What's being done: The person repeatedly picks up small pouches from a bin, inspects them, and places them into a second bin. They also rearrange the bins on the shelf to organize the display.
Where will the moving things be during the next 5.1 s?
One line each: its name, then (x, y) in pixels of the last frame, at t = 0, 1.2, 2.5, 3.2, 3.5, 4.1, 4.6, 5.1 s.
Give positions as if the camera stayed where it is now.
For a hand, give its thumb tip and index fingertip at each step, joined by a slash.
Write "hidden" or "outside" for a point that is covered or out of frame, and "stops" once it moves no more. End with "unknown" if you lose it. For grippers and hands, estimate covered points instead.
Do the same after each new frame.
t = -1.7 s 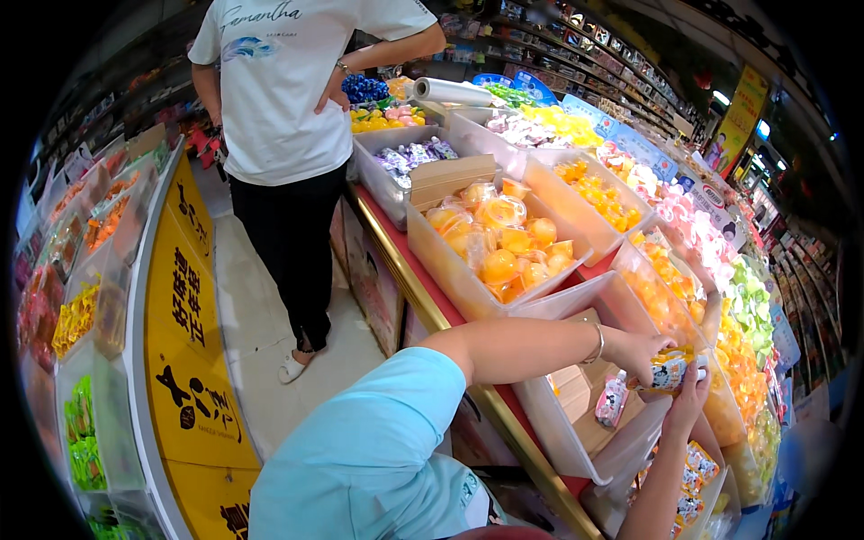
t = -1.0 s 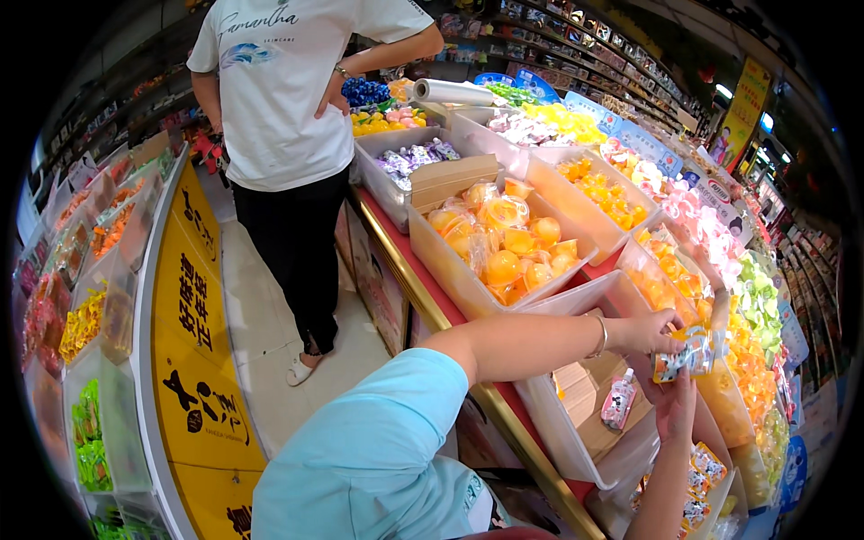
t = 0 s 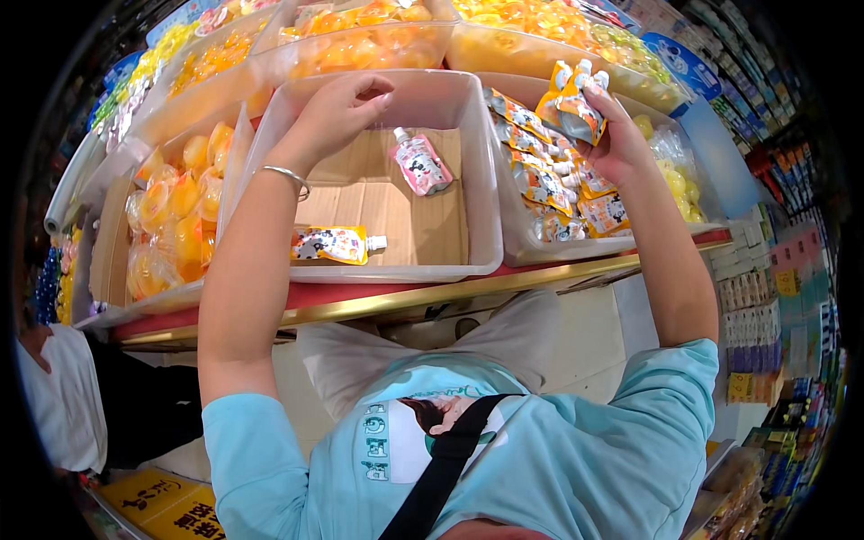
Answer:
bunch of orange spouted pouches: (572, 107) (610, 159) (594, 181) hidden hidden hidden hidden hidden
orange spouted pouch: (332, 244) (332, 244) (332, 244) (332, 244) (317, 248) (359, 150) (414, 60) (431, 72)
left hand: (389, 97)/(391, 90) (385, 113)/(388, 107) (388, 125)/(389, 120) (381, 101)/(383, 94) (392, 102)/(392, 95) (404, 91)/(411, 109) (410, 87)/(411, 71) (418, 109)/(425, 82)
right hand: (591, 90)/(580, 91) (613, 168)/(597, 147) (551, 159)/(545, 137) (455, 181)/(451, 149) (355, 252)/(332, 229) (415, 131)/(392, 119) (463, 60)/(452, 42) (441, 100)/(439, 65)

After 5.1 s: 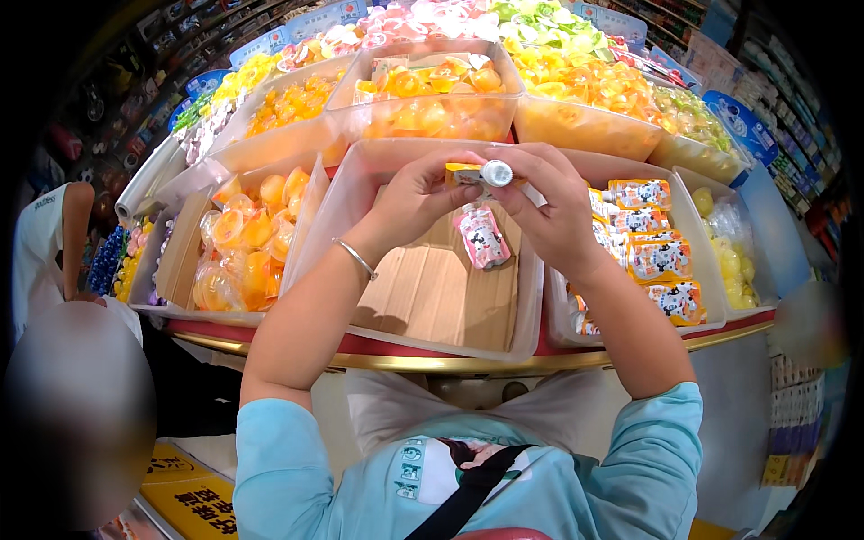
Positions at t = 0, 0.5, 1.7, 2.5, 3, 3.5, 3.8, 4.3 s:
orange spouted pouch: (475, 175) (474, 180) (634, 200) hidden hidden hidden hidden hidden
pink spouted pouch: (483, 238) (483, 238) (483, 238) (493, 239) (457, 207) (458, 172) (458, 179) (437, 170)
left hand: (477, 191)/(485, 163) (474, 187)/(482, 167) (460, 196)/(465, 189) (455, 172)/(458, 161) (433, 147)/(428, 134) (470, 179)/(473, 148) (473, 188)/(472, 158) (413, 138)/(410, 121)
right hand: (495, 188)/(493, 155) (491, 182)/(499, 141) (640, 202)/(635, 192) (481, 247)/(488, 223) (454, 200)/(459, 171) (463, 182)/(468, 154) (460, 188)/(467, 154) (441, 188)/(446, 162)

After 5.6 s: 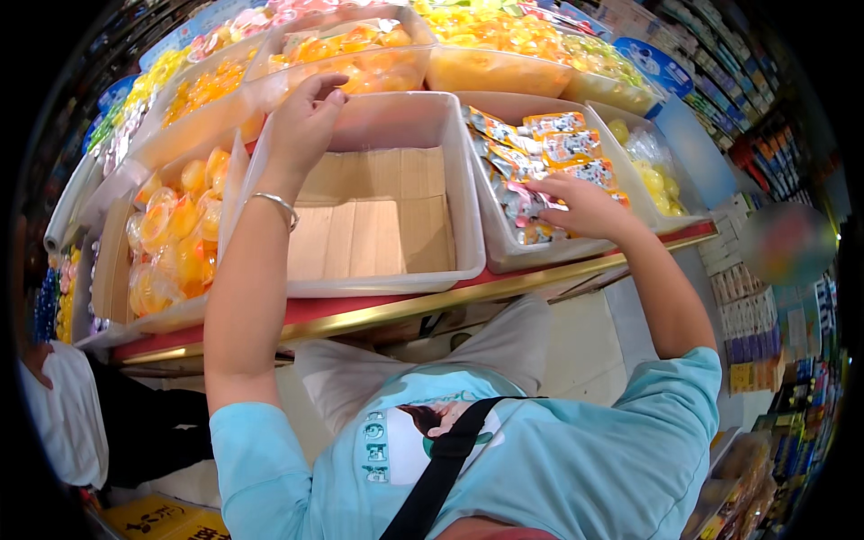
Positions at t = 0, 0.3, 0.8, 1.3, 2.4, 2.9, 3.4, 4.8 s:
pink spouted pouch: (524, 205) (531, 207) (527, 214) hidden (535, 217) (530, 210) (473, 212) (323, 235)
white plastic bin with cardboard liner: (370, 202) (370, 202) (361, 199) (357, 101) (667, 141) stops
white plastic bin of pouches: (547, 175) (547, 175) (547, 175) (547, 175) (562, 184) (552, 178) (502, 181) (367, 198)
left hand: (341, 95)/(344, 83) (365, 99)/(368, 88) (295, 81)/(301, 61) (116, 207)/(99, 174) (499, 191)/(480, 160) (491, 190)/(477, 151) (438, 198)/(429, 154) (240, 272)/(223, 292)
right hand: (545, 212)/(529, 189) (535, 215)/(521, 189) (448, 283)/(455, 275) (509, 222)/(513, 223) (672, 156)/(679, 147) (627, 199)/(631, 182) (608, 193)/(601, 179) (497, 207)/(480, 178)

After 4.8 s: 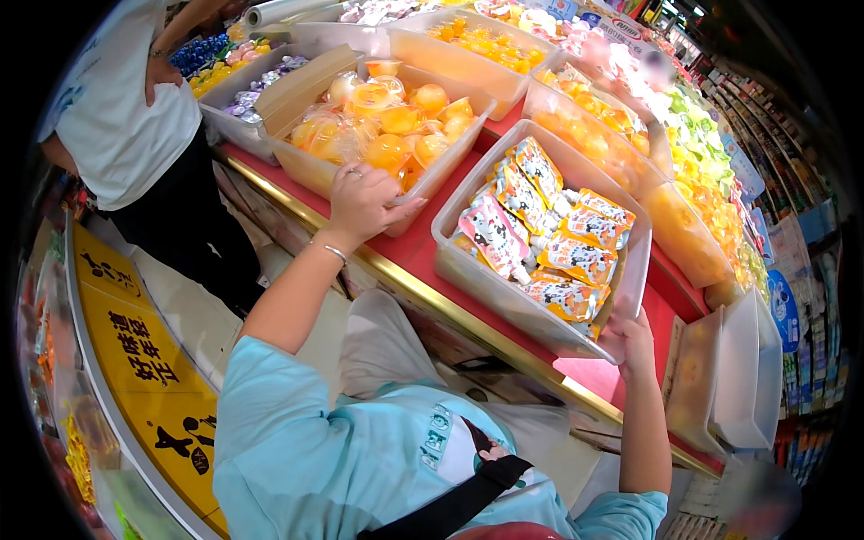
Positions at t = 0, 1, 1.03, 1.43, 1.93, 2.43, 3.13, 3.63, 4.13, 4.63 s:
orange jelly cup: hidden (424, 104) (425, 105) (522, 96) (572, 175) (567, 174) (567, 180) (567, 180) (564, 133) hidden
left hand: (417, 201)/(389, 200) (421, 130)/(427, 115) (421, 130)/(427, 114) (527, 125)/(527, 77) (562, 208)/(582, 151) (559, 213)/(573, 148) (551, 225)/(575, 151) (552, 223)/(574, 154) (584, 150)/(560, 144) (420, 84)/(399, 56)

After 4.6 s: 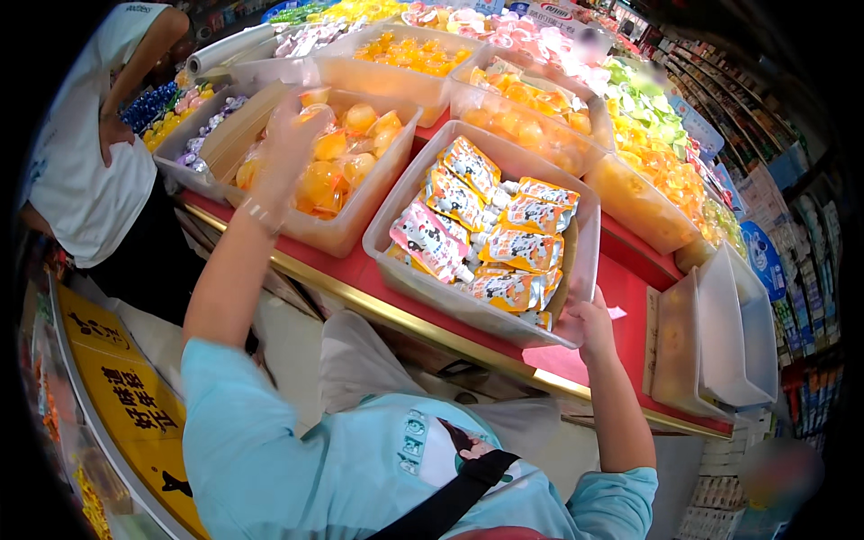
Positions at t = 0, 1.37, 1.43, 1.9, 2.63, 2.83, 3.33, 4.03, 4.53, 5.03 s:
pink spouted pouch: (429, 242) (470, 257) (478, 265) (556, 296) (608, 318) (605, 318) hidden hidden hidden (601, 316)
white plastic bin with cardboard liner: (737, 328) (737, 328) (737, 328) (737, 328) (733, 327) (740, 321) (515, 222) (491, 239) (562, 208) (751, 308)
white plastic bin of pouches: (486, 234) (516, 242) (523, 248) (595, 284) (630, 299) stops
left hand: (333, 110)/(314, 88) (272, 193)/(275, 192) (273, 192)/(277, 194) (540, 342)/(519, 263) (596, 356)/(602, 293) (589, 346)/(603, 304) (404, 334)/(441, 159) (333, 247)/(364, 189) (398, 98)/(420, 78) (513, 142)/(504, 110)
right hand: (574, 309)/(575, 278) (601, 321)/(592, 284) (611, 330)/(602, 293) (661, 367)/(664, 349) (736, 354)/(744, 363) (757, 340)/(759, 358) (501, 318)/(546, 318) (401, 320)/(412, 314) (665, 223)/(696, 232) (789, 315)/(791, 336)

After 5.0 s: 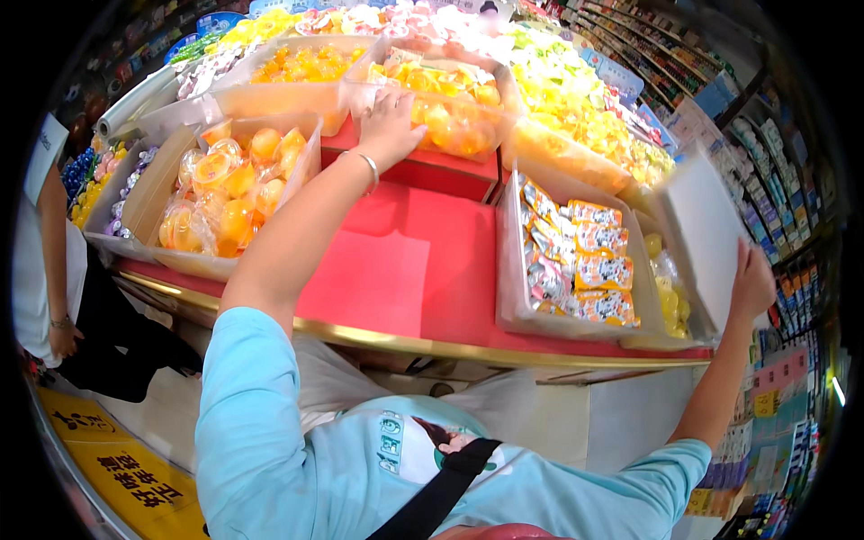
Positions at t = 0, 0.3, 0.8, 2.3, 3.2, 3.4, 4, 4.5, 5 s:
pink spouted pouch: (545, 281) (545, 281) (545, 281) (545, 281) (551, 283) (547, 282) (544, 283) (548, 282) (551, 321)
white plastic bin with cardboard liner: (705, 243) (701, 252) (702, 264) (710, 265) stops
white plastic bin of pouches: (578, 259) (578, 259) (578, 259) (578, 259) (576, 257) (575, 258) (572, 260) (583, 263) (587, 307)
clear bin of orange jelly cups: (435, 101) (435, 100) (422, 145) (393, 232) stops
left hand: (424, 131)/(410, 101) (440, 112)/(420, 98) (434, 181)/(396, 179) (519, 352)/(535, 296) (562, 290)/(555, 250) (552, 343)/(560, 306) (521, 345)/(509, 288) (545, 326)/(506, 275) (549, 388)/(517, 325)
right hand: (747, 242)/(754, 261) (717, 275)/(722, 291) (665, 293)/(679, 280) (647, 328)/(624, 340) (630, 312)/(614, 309) (633, 318)/(619, 312) (643, 311)/(625, 301) (650, 310)/(631, 297) (656, 352)/(639, 342)

